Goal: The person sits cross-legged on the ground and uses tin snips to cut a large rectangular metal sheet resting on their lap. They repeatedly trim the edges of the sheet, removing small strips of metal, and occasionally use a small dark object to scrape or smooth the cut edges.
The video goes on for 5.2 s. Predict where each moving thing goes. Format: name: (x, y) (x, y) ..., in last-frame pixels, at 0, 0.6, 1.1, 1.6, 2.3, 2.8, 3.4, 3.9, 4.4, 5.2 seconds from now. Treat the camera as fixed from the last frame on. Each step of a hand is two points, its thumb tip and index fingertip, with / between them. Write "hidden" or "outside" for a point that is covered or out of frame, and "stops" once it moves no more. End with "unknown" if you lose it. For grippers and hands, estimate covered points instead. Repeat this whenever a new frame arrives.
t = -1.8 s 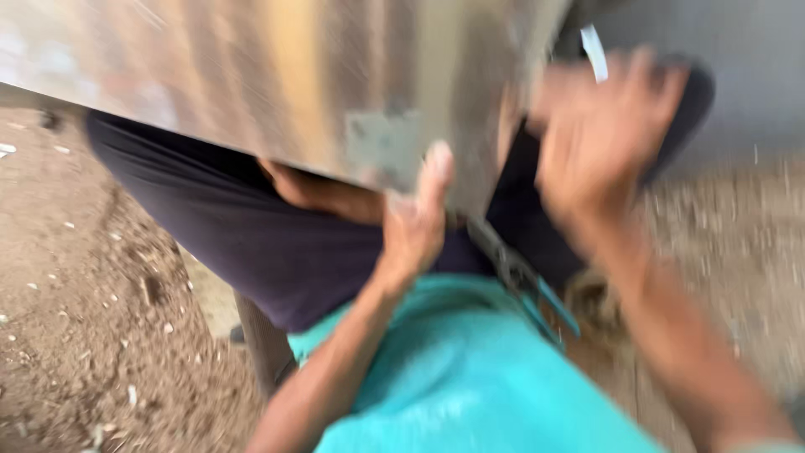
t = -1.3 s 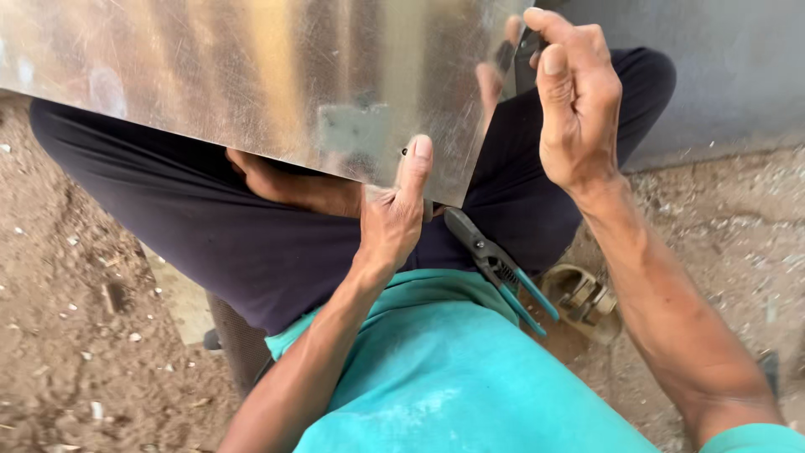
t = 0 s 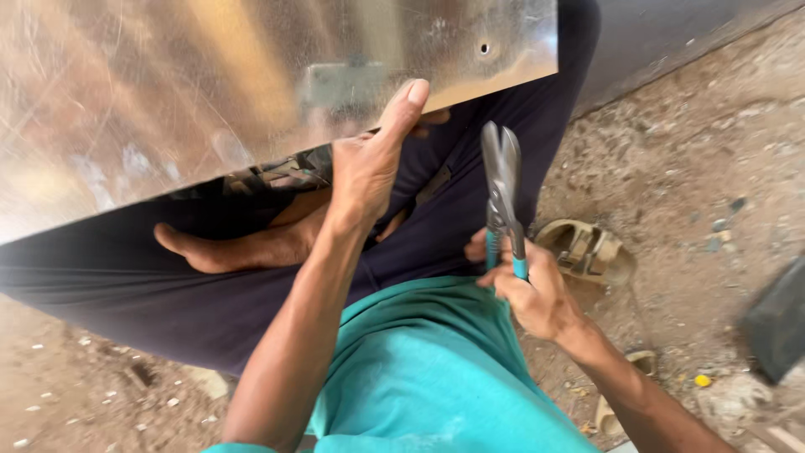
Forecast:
large shiny metal sheet: (239, 82) (253, 108) (91, 212) (85, 187) (98, 179) (98, 188) (27, 209) outside outside outside
teal-handled tin snips: (503, 208) (474, 175) (450, 275) (152, 340) (126, 345) (105, 339) (248, 302) (181, 345) (28, 419) (13, 364)
left hand: (413, 100)/(418, 91) (415, 120)/(422, 111) (70, 286)/(74, 267) (141, 289)/(163, 283) (158, 289)/(181, 300) (189, 295)/(206, 297) (72, 306)/(42, 316) (57, 333)/(99, 331) (10, 397)/(13, 365) outside/(16, 333)
right hand: (505, 281)/(483, 253) (478, 245)/(461, 243) (500, 298)/(496, 296) (337, 294)/(317, 270) (325, 284)/(314, 278) (314, 273)/(319, 268) (395, 270)/(392, 266) (355, 263)/(336, 259) (262, 268)/(249, 262) (267, 236)/(274, 226)

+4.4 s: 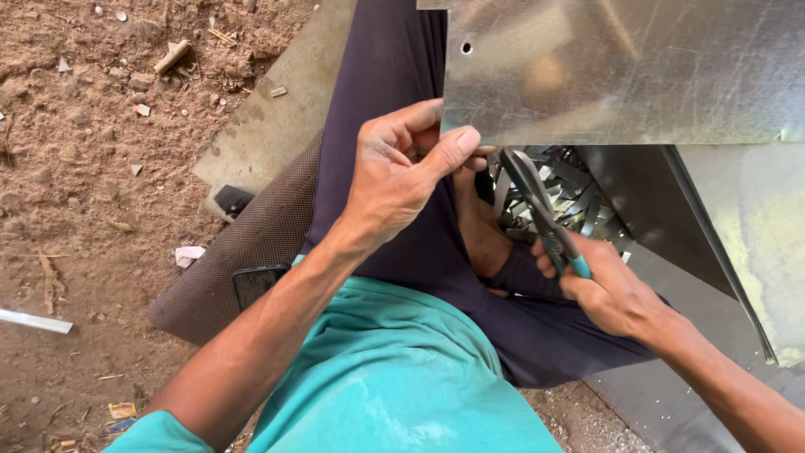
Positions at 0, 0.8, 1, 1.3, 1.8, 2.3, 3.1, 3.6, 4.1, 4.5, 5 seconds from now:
large shiny metal sheet: (616, 69) (599, 96) (636, 119) (690, 179) (729, 205) (692, 171) (625, 102) (612, 100) (617, 109) (652, 83) (652, 79)
teal-handled tin snips: (545, 216) (549, 199) (566, 298) (588, 322) (592, 307) (597, 305) (545, 297) (561, 287) (566, 295) (591, 257) (587, 186)
left hand: (471, 135)/(483, 116) (492, 82)/(489, 95) (588, 199)/(580, 159) (677, 282)/(671, 262) (684, 290)/(670, 273) (670, 281)/(659, 267) (592, 189)/(577, 163) (581, 176)/(569, 152) (632, 180)/(625, 166) (570, 119)/(563, 118) (571, 110)/(568, 102)
right hand: (567, 279)/(539, 250) (585, 270)/(574, 260) (546, 365)/(525, 335) (538, 355)/(543, 306) (553, 335)/(552, 318) (554, 315)/(551, 315) (540, 342)/(539, 348) (526, 338)/(518, 327) (533, 342)/(524, 332) (586, 317)/(567, 278) (597, 249)/(578, 228)

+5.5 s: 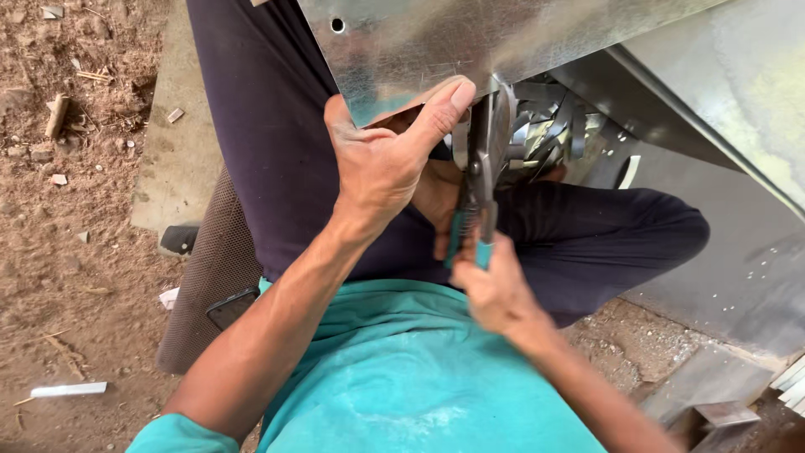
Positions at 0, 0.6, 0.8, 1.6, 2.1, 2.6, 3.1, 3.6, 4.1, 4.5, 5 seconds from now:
large shiny metal sheet: (478, 44) (445, 67) (447, 71) (450, 81) (475, 84) (426, 33) (494, 1) hidden outside outside outside
teal-handled tin snips: (483, 176) (528, 148) (523, 157) (468, 168) (447, 177) (509, 260) (502, 304) (419, 310) stops
left hand: (460, 95)/(458, 77) (439, 97)/(441, 82) (440, 99)/(441, 86) (444, 100)/(442, 96) (394, 117)/(393, 99) (485, 63)/(475, 59) (452, 124)/(445, 90) (320, 47)/(362, 16) outside outside outside
right hand: (458, 266)/(441, 240) (546, 220)/(523, 194) (548, 220)/(526, 198) (445, 242)/(444, 235) (455, 253)/(439, 234) (521, 314)/(517, 310) (520, 330)/(532, 315) (440, 293)/(436, 282) (532, 163)/(516, 132) (585, 221)/(547, 234) (622, 223)/(608, 236)

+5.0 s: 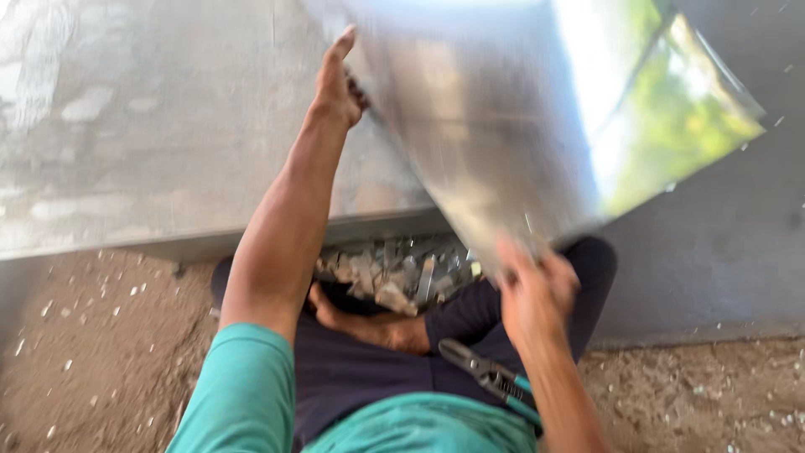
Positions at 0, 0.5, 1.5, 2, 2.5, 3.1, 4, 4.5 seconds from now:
large shiny metal sheet: (528, 113) (510, 210) (480, 265) (480, 265) (458, 233) (544, 232) (529, 227) (517, 229)
small dark flat metal piece: hidden hidden hidden (455, 375) (568, 352) (654, 346) (555, 327) (670, 328)
left hand: (356, 37)/(365, 54) (469, 343)/(476, 367) (432, 287)/(443, 272) (467, 386)/(467, 378) (544, 285)/(593, 239) (556, 263)/(615, 261) (564, 281)/(622, 261) (564, 273)/(618, 266)
right hand: (510, 247)/(515, 259) (705, 390)/(703, 401) (498, 374)/(499, 365) (506, 359)/(510, 358) (587, 355)/(598, 347) (667, 337)/(679, 328) (595, 308)/(601, 305) (689, 331)/(679, 322)

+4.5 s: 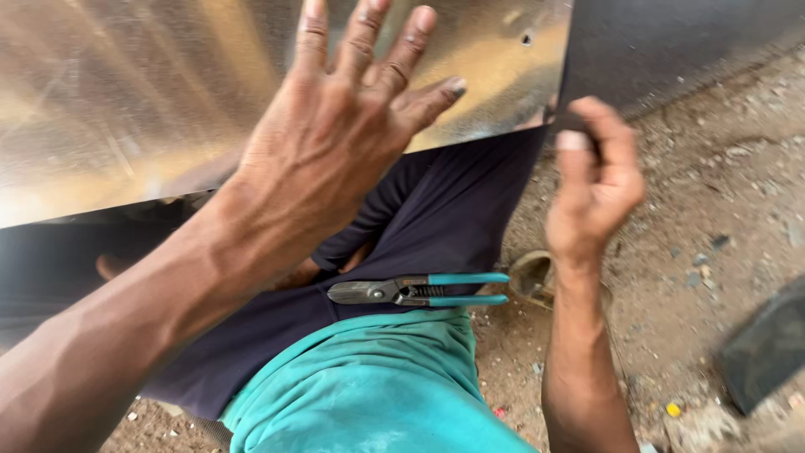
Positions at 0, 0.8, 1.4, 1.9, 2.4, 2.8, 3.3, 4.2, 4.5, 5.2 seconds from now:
large shiny metal sheet: (245, 88) (249, 88) (198, 199) (165, 205) (139, 208) (198, 177) (144, 144) (157, 121) (139, 95) (105, 60)
teal-handled tin snips: (413, 291) (413, 291) (467, 276) (476, 238) (365, 224) (401, 216) (375, 245) (384, 225) (389, 212) (385, 222)
small dark flat metal piece: (570, 128) (420, 152) stops
left hand: (385, 123)/(459, 75) (459, 220)/(453, 184) (120, 262)/(88, 221) (205, 293)/(222, 262) (183, 300)/(219, 279) (161, 273)/(174, 224) (287, 167)/(296, 145) (322, 179)/(327, 168) (335, 192)/(342, 181) (341, 130)/(324, 85)
right hand: (585, 137)/(572, 126) (485, 182)/(518, 157) (476, 329)/(487, 332) (463, 306)/(459, 296) (397, 293)/(376, 267) (440, 270)/(426, 266) (349, 328)/(329, 276) (350, 281)/(338, 270) (363, 268)/(353, 261) (347, 301)/(328, 250)

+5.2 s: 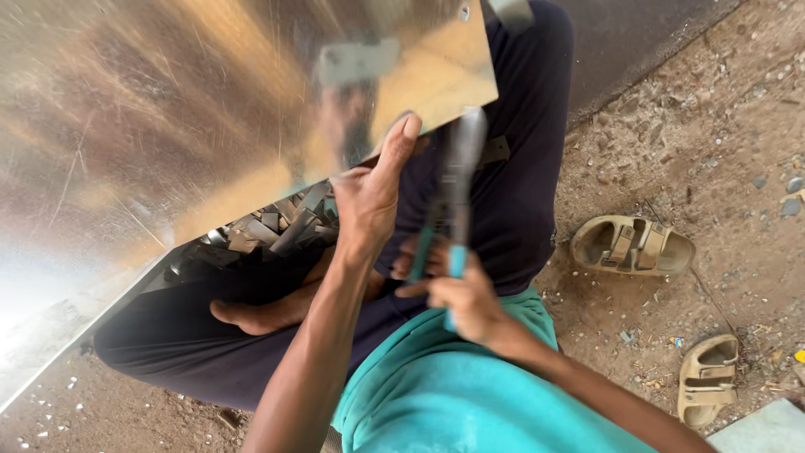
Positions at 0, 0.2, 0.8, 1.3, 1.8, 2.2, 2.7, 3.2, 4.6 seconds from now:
large shiny metal sheet: (201, 120) (209, 126) (226, 147) (238, 217) (228, 225) (241, 218) (269, 173) (271, 180) (225, 133)
teal-handled tin snips: (450, 214) (432, 191) (438, 192) (483, 241) (402, 223) (398, 217) (489, 239) (482, 242) (463, 189)
left hand: (406, 132)/(379, 95) (413, 130)/(389, 98) (415, 120)/(406, 104) (277, 279)/(248, 244) (276, 283)/(225, 246) (297, 278)/(264, 248) (310, 244)/(296, 220) (328, 172)/(325, 170) (373, 118)/(416, 106)
right hand: (436, 293)/(407, 249) (407, 269)/(397, 256) (422, 270)/(407, 261) (530, 289)/(502, 260) (452, 253)/(435, 240) (451, 244)/(450, 239) (536, 286)/(535, 284) (513, 296)/(517, 290) (461, 268)/(445, 246)

